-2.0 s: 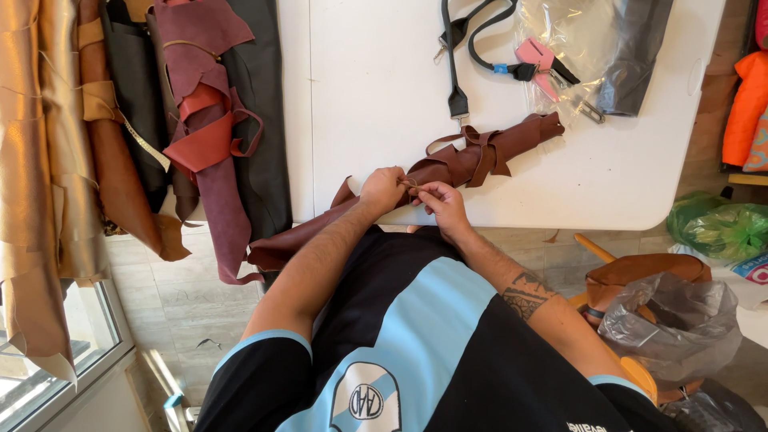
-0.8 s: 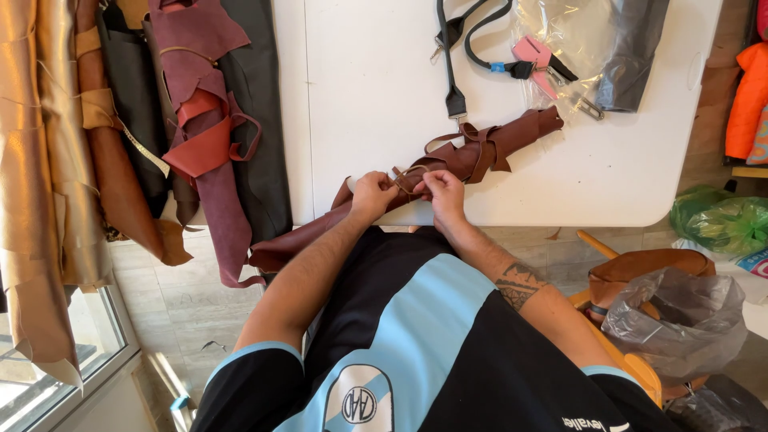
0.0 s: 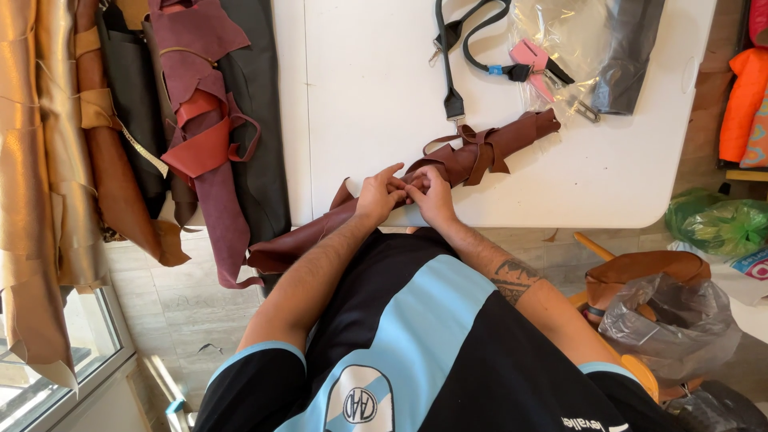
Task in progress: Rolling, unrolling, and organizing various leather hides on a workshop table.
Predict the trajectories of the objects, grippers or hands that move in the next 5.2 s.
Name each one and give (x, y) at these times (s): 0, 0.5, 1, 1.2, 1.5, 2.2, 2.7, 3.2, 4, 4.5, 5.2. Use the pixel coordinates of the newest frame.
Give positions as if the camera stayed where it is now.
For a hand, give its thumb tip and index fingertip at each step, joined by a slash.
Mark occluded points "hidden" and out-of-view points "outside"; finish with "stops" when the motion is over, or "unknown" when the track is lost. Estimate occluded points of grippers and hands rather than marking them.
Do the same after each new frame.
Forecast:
reddish-brown leather roll with ragged strips: (414, 182) (414, 178) (415, 177) (414, 176) (414, 183) (392, 156) (153, 80) (164, 92) stops
tan tying cord: (403, 186) (404, 187) (402, 187) (403, 190) (401, 188) (360, 183) (132, 93) stops
left hand: (404, 197)/(404, 166) (402, 194)/(401, 171) (400, 193)/(401, 178) (400, 194)/(402, 181) (379, 193)/(385, 176) (339, 221)/(327, 191) (220, 161)/(164, 133) (285, 163)/(266, 131) outside outside (151, 206)/(139, 216)
right hand: (407, 189)/(411, 178) (409, 190)/(405, 187) (408, 195)/(403, 187) (406, 191)/(404, 188) (412, 210)/(413, 202) (441, 202)/(437, 194) (429, 199)/(429, 194) (430, 204)/(431, 200) unknown

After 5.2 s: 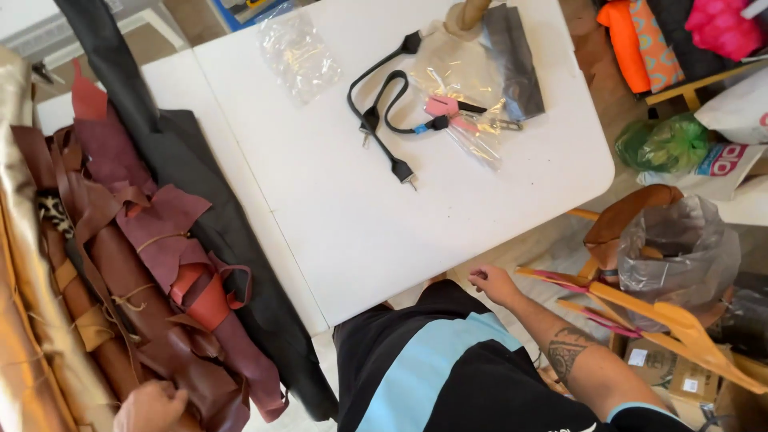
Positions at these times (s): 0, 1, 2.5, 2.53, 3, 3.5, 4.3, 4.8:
left hand: (183, 390)/(175, 404) (533, 216)/(530, 200) outside outside outside outside outside outside
right hand: (469, 277)/(470, 276) (594, 302)/(588, 300) outside outside outside outside outside outside

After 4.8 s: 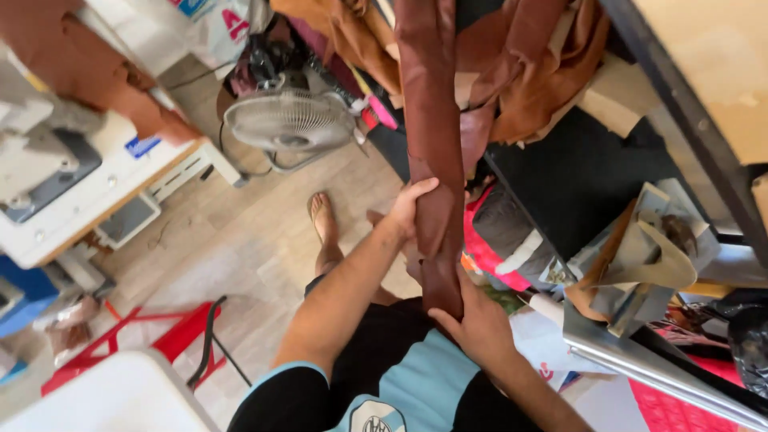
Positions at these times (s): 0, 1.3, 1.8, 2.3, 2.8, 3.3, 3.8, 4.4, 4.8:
long smooth reddish-brown leather roll: (434, 138) outside outside outside outside stops
large loose reddish-brown leather hide: (516, 48) (516, 48) (516, 48) (516, 48) (516, 48) (516, 48) (516, 48) (477, 93) (473, 114)
left hand: (448, 175)/(442, 163) outside outside outside outside outside (337, 392)/(340, 384) (290, 289)/(294, 282) (296, 273)/(302, 266)
right hand: (428, 307)/(458, 260) (141, 384)/(132, 400) outside outside outside outside/(260, 429) (419, 272)/(416, 265) (505, 53)/(516, 51) unknown

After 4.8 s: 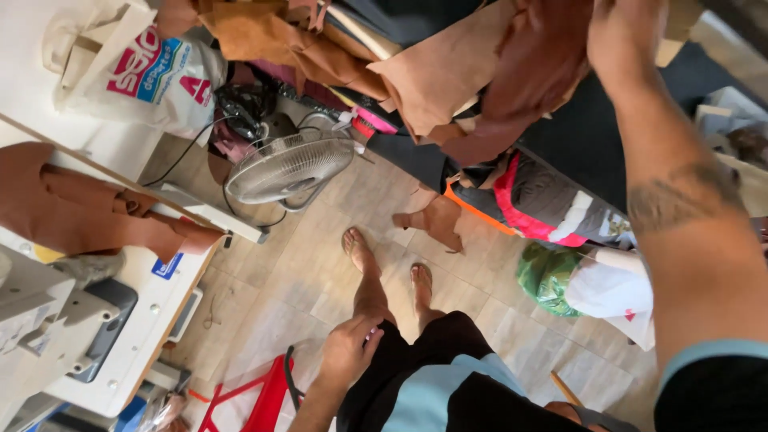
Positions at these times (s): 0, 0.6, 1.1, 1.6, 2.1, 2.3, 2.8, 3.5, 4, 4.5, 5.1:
large loose reddish-brown leather hide: (505, 103) (530, 160) (528, 187) (541, 290) (506, 431) outside outside outside outside outside outside
left hand: (379, 329)/(382, 319) (485, 108)/(453, 97) (536, 246)/(511, 205) (520, 407)/(511, 370) outside/(401, 385) outside/(434, 419) outside outside outside outside outside

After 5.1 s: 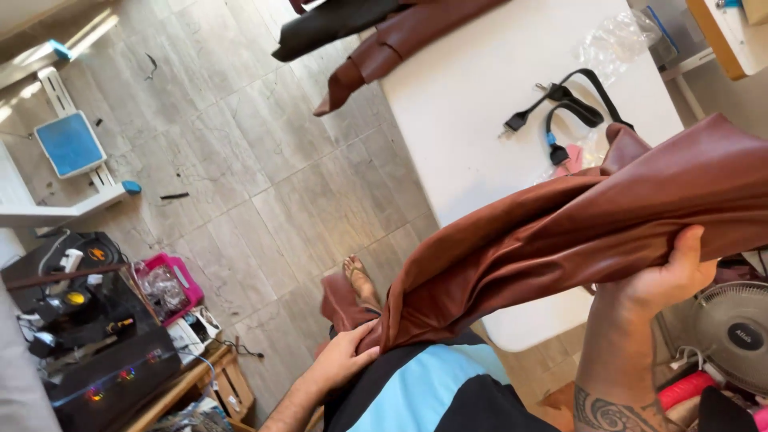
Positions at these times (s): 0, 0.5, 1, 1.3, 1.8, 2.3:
large loose reddish-brown leather hide: (564, 234) (521, 117) outside outside outside outside
left hand: (382, 351)/(383, 326) (322, 177)/(322, 195) outside outside outside outside
right hand: (697, 229)/(703, 199) (637, 96)/(651, 83) outside (500, 4)/(509, 11) outside outside

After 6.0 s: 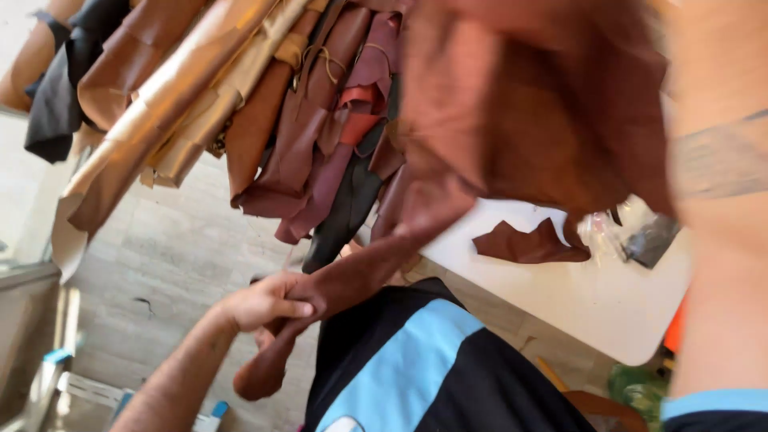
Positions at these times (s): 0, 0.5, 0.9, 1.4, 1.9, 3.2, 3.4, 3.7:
large loose reddish-brown leather hide: (516, 108) (452, 140) (421, 216) (373, 311) (362, 357) (378, 366) (389, 353) (400, 323)
left hand: (313, 312)/(317, 310) (344, 348)/(350, 328) (352, 410)/(362, 378) (304, 403)/(296, 366) (305, 428)/(283, 382) outside outside outside

